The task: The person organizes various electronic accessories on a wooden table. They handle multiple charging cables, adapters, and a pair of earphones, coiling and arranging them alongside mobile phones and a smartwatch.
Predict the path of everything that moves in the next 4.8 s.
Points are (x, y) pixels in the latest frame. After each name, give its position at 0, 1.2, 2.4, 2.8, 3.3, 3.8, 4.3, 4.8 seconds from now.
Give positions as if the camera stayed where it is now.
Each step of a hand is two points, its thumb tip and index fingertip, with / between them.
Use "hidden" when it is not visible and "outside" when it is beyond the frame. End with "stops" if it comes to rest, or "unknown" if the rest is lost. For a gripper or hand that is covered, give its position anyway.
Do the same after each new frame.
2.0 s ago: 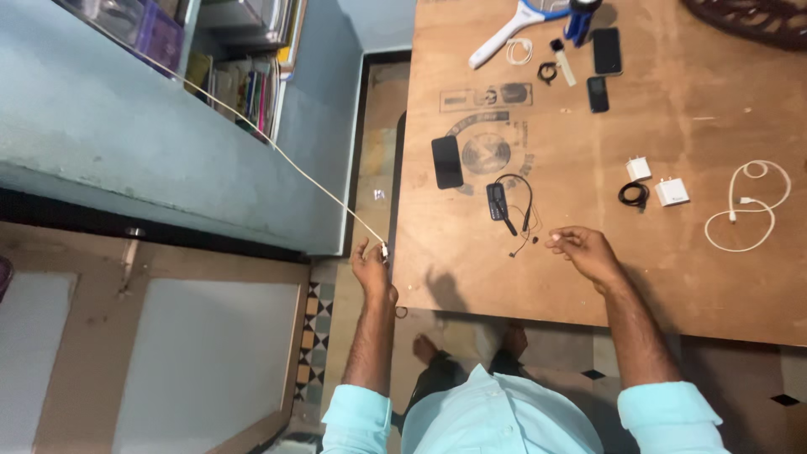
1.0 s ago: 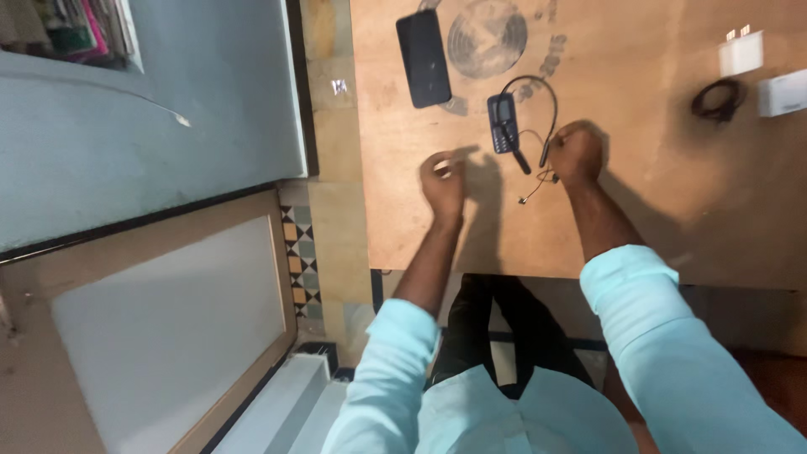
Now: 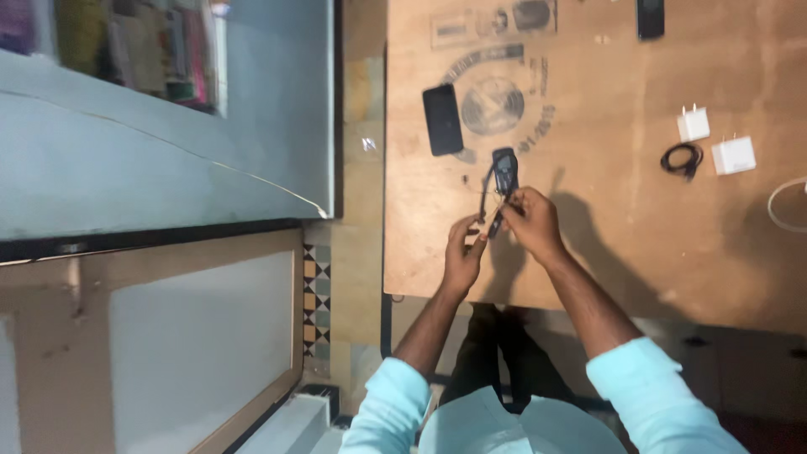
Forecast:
black neckband earphones: (494, 189) (438, 422) (207, 419) (225, 375) (200, 297) (181, 238) (186, 196) (239, 204)
long white charging cable: (189, 154) (189, 154) (189, 154) (189, 154) (189, 154) (189, 154) (189, 154) (179, 121)
left hand: (485, 235)/(480, 214) (368, 397)/(358, 375) (245, 408)/(242, 405) (280, 383)/(280, 368) (273, 328)/(265, 310) (245, 227)/(251, 224) (248, 163)/(240, 156) (321, 204)/(322, 193)
right hand: (503, 207)/(507, 204) (412, 350)/(398, 335) (275, 377)/(267, 354) (288, 342)/(287, 339) (294, 296)/(282, 271) (260, 265)/(248, 241) (251, 237)/(246, 214) (288, 247)/(287, 226)

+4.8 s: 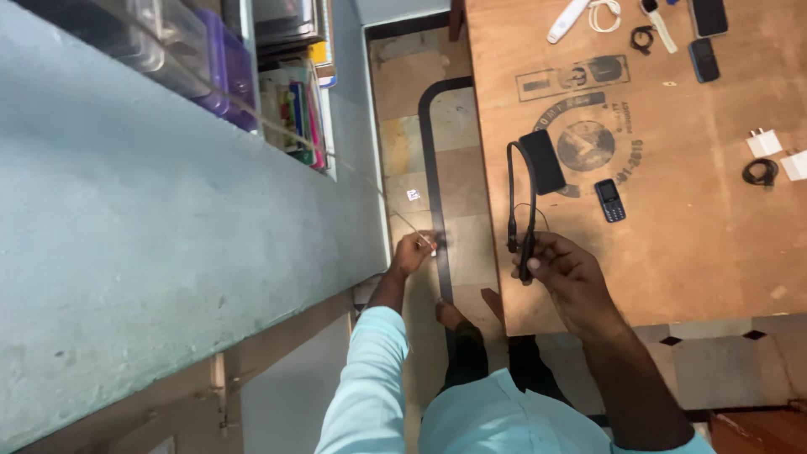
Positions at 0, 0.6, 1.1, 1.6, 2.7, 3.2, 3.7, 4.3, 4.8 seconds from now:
black neckband earphones: (531, 208) (566, 200) (599, 205) (602, 178) (500, 136) (500, 133) (515, 125) (519, 120) (532, 128)
long white charging cable: (334, 158) (364, 172) (410, 271) (450, 343) (301, 385) (296, 352) (318, 337) (351, 321) (346, 338)
left hand: (440, 243)/(437, 233) (480, 279)/(475, 272) (533, 266)/(513, 251) (555, 255)/(513, 222) (484, 233)/(424, 197) (479, 226)/(438, 191) (487, 222)/(449, 191) (477, 224)/(470, 213) (486, 228)/(479, 218)
right hand: (531, 262)/(521, 242) (572, 260)/(559, 241) (595, 257)/(584, 239) (605, 233)/(584, 207) (511, 199)/(482, 158) (502, 201)/(483, 162) (507, 204)/(494, 165) (506, 218)/(498, 173) (512, 216)/(506, 186)

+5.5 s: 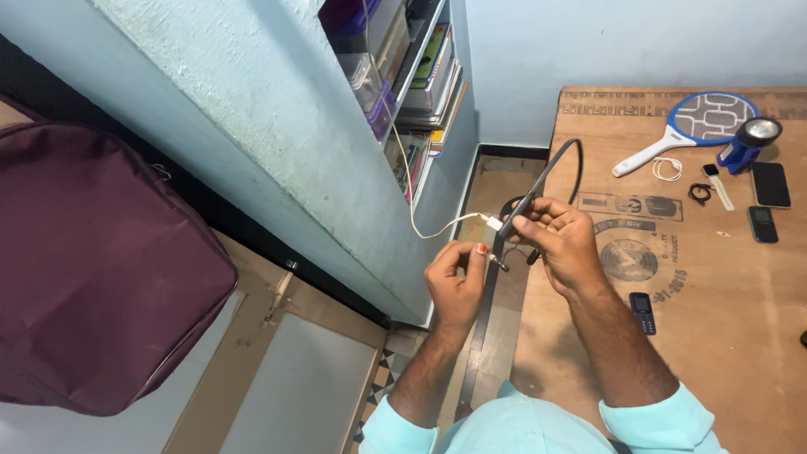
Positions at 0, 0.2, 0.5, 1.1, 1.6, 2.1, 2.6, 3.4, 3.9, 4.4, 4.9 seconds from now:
black neckband earphones: (540, 183) (530, 187) (541, 183) (548, 155) (473, 202) (507, 190) (542, 197) (488, 202) (393, 224) (324, 225) (281, 93)
long white charging cable: (411, 202) (401, 205) (410, 195) (430, 155) (405, 160) (406, 163) (400, 175) (403, 184) (350, 152) (341, 111) (345, 170)
left hand: (480, 244)/(485, 245) (480, 220)/(478, 217) (520, 215)/(517, 198) (487, 210)/(487, 196) (458, 212)/(464, 203) (472, 217)/(479, 210) (486, 222)/(489, 215) (457, 219)/(461, 206) (351, 244)/(385, 244) (236, 230)/(308, 188) (191, 100)/(259, 43)
right hand: (520, 220)/(516, 208) (514, 226)/(507, 217) (503, 252)/(500, 242) (556, 249)/(550, 225) (517, 275)/(518, 244) (525, 263)/(518, 239) (539, 243)/(525, 235) (480, 251)/(463, 239) (428, 259)/(427, 275) (362, 151)/(358, 152) outside

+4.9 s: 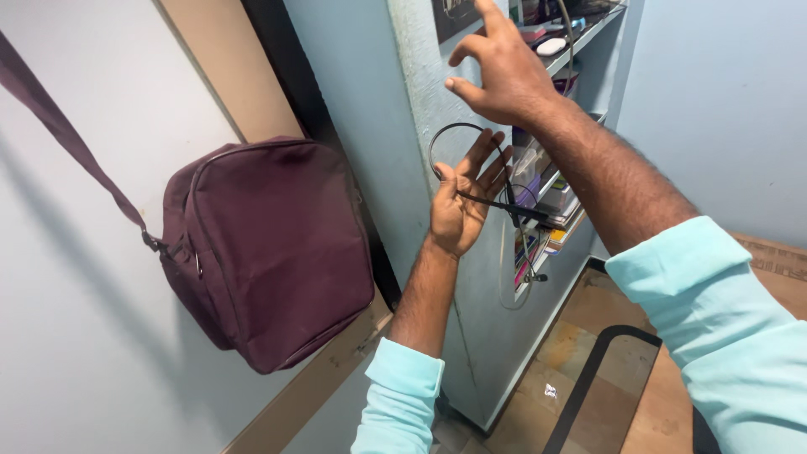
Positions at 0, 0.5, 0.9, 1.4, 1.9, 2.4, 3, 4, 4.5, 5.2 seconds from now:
black neckband earphones: (494, 170) (494, 163) (506, 172) (573, 250) (640, 291) (665, 289) (680, 310) (711, 349) (695, 343) (643, 328)
long white charging cable: (523, 240) (505, 238) (508, 251) (526, 295) (553, 219) (545, 231) (527, 270) (527, 301) (517, 310) (502, 297)
left hand: (433, 160)/(489, 133) (424, 156)/(481, 125) (435, 163)/(495, 136) (520, 234)/(582, 226) (577, 260)/(585, 257) (606, 281)/(618, 282) (704, 337)/(683, 326) (647, 360)/(654, 345) (650, 366)/(655, 355) (628, 374)/(627, 345)
right hand: (449, 84)/(460, 65) (441, 79)/(453, 66) (469, 90)/(471, 74) (573, 290)/(563, 279) (641, 341)/(636, 329) (678, 329)/(713, 311) (654, 343)/(645, 307) (733, 360)/(699, 363) (739, 336)/(672, 312) (655, 325)/(637, 319)

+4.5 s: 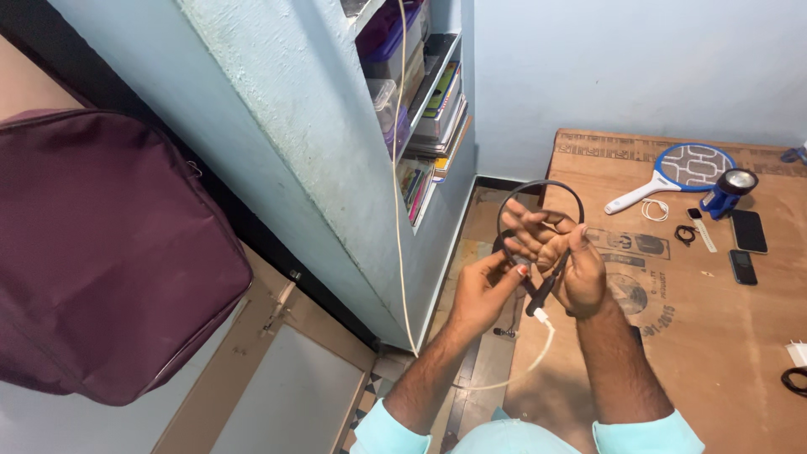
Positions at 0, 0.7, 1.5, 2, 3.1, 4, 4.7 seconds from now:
black neckband earphones: (555, 240) (515, 237) (515, 207) (528, 198) (518, 174) (527, 166) (526, 166)
long white charging cable: (400, 252) (387, 242) (385, 231) (399, 206) (417, 216) (411, 201) (402, 205)
left hand: (524, 270)/(528, 259) (510, 282)/(505, 257) (487, 256)/(484, 232) (491, 259)/(488, 242) (497, 223)/(489, 213) (496, 214)/(496, 206) (496, 219)/(495, 209)
right hand: (585, 224)/(532, 217) (524, 232)/(510, 230) (521, 209)/(512, 213) (528, 203)/(520, 205) (523, 176)/(517, 175) stops

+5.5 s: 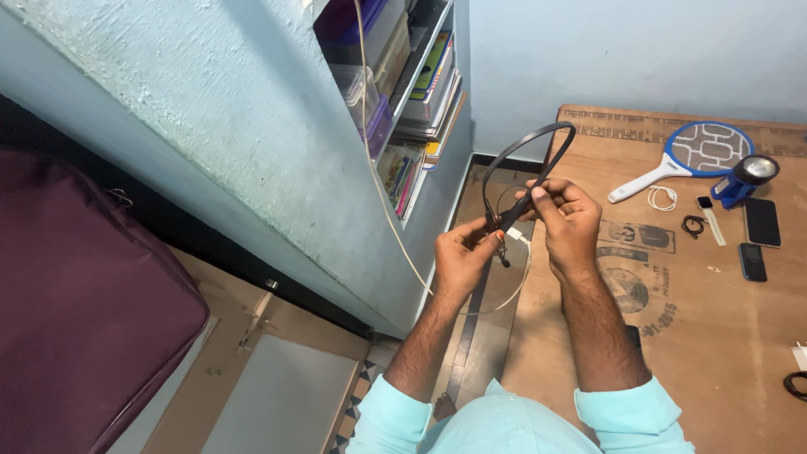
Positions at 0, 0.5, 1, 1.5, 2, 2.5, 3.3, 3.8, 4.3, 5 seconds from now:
black neckband earphones: (540, 177) (552, 179) (561, 195) (564, 205) (568, 203) (564, 206) (526, 200) (516, 201) (514, 201) (521, 199)
long white charging cable: (391, 221) (400, 224) (408, 231) (416, 247) (416, 245) (410, 247) (389, 240) (376, 242) stops
left hand: (500, 233)/(496, 218) (513, 237)/(508, 224) (520, 247)/(516, 236) (519, 260)/(514, 248) (513, 258)/(511, 247) (508, 262)/(502, 250) (490, 262)/(485, 250) (476, 265)/(475, 252) (471, 262)/(471, 251) (479, 265)/(480, 254)
right hand: (539, 189)/(534, 188) (554, 192)/(546, 190) (561, 208)/(544, 204) (565, 219)/(549, 223) (568, 222)/(550, 226) (564, 223)/(548, 230) (524, 218)/(509, 220) (508, 221)/(494, 224) (506, 222)/(495, 226) (512, 223)/(499, 226)

